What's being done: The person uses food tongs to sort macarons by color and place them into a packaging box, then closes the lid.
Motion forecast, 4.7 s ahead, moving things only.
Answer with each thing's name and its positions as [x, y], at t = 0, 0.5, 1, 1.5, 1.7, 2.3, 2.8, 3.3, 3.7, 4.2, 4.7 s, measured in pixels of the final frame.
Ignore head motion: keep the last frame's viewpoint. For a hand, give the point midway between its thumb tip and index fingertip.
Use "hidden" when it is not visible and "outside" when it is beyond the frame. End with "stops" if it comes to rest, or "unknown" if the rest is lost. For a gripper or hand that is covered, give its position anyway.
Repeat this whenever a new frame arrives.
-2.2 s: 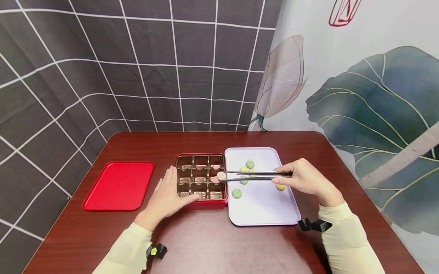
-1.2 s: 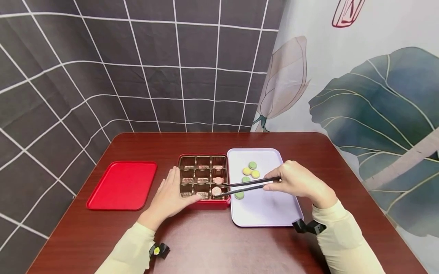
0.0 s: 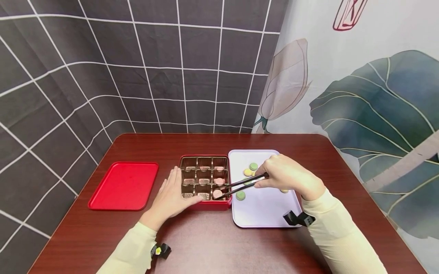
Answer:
black metal food tongs: [242, 184] [242, 184] [249, 182] [273, 174] [280, 172] [287, 173] [290, 172] [288, 172] [287, 172] [284, 172] [283, 172]
right hand: [260, 186] [259, 185] [270, 184] [293, 180] [300, 180] [306, 181] [308, 181] [304, 180] [303, 180] [299, 179] [298, 179]

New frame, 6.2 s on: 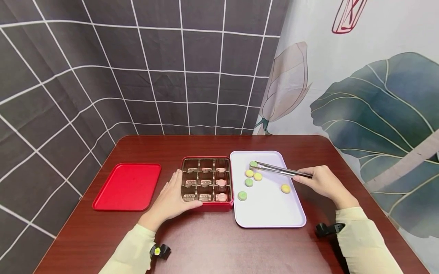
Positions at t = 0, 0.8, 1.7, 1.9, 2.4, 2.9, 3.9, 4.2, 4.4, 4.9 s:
black metal food tongs: [283, 170] [269, 163] [242, 162] [238, 162] [234, 162] [231, 162] [227, 161] stops
green macaron: [254, 164] [238, 158] [212, 160] [209, 161] [206, 162] [205, 164] stops
right hand: [299, 178] [286, 170] [259, 167] [256, 168] [250, 166] [247, 165] [242, 162] stops

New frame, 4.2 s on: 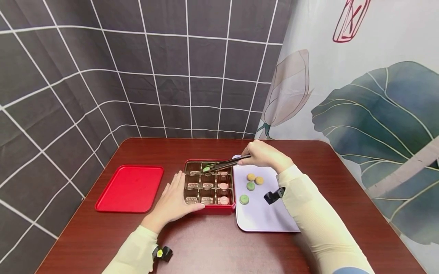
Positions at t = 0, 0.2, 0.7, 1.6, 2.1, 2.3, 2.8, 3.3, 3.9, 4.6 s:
black metal food tongs: [228, 164] [228, 164] [228, 163] [229, 163] [237, 163] [246, 165] [269, 175] [286, 186] [283, 189] [280, 187]
right hand: [244, 165] [244, 165] [243, 165] [244, 166] [254, 166] [264, 169] [288, 182] [304, 194] [301, 196] [298, 197]

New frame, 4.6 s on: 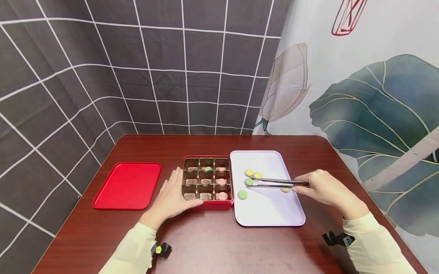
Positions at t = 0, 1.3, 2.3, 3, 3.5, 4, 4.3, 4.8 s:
black metal food tongs: [279, 183] [279, 182] [268, 172] [247, 171] [236, 172] [231, 172] [227, 172] [225, 171]
green macaron: [249, 182] [249, 181] [235, 171] [216, 173] [208, 176] [205, 178] stops
right hand: [296, 192] [297, 191] [286, 179] [265, 176] [256, 177] [249, 175] [247, 174] [243, 173]

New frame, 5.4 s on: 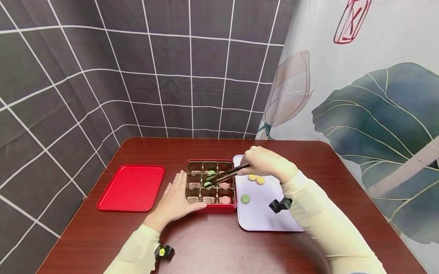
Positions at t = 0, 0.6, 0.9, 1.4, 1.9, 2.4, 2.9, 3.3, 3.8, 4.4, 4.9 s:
black metal food tongs: [229, 174] [233, 174] [243, 174] [262, 176] [279, 180] [285, 191] [282, 195] [280, 195] stops
right hand: [245, 176] [252, 178] [263, 181] [281, 182] [297, 186] [304, 197] [302, 201] [299, 200] stops

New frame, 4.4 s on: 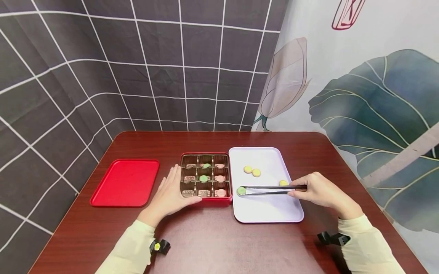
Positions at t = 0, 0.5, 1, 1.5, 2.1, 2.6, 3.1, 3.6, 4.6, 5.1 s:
black metal food tongs: [274, 190] [274, 189] [275, 187] [276, 182] [272, 178] [257, 176] [243, 178] [236, 181] [229, 181] [227, 182]
green macaron: [241, 191] [241, 189] [242, 187] [242, 181] [237, 178] [222, 178] [210, 183] [204, 187] [201, 191] [201, 193]
right hand: [293, 194] [292, 194] [293, 192] [295, 188] [291, 184] [276, 181] [262, 180] [253, 183] [246, 182] [244, 182]

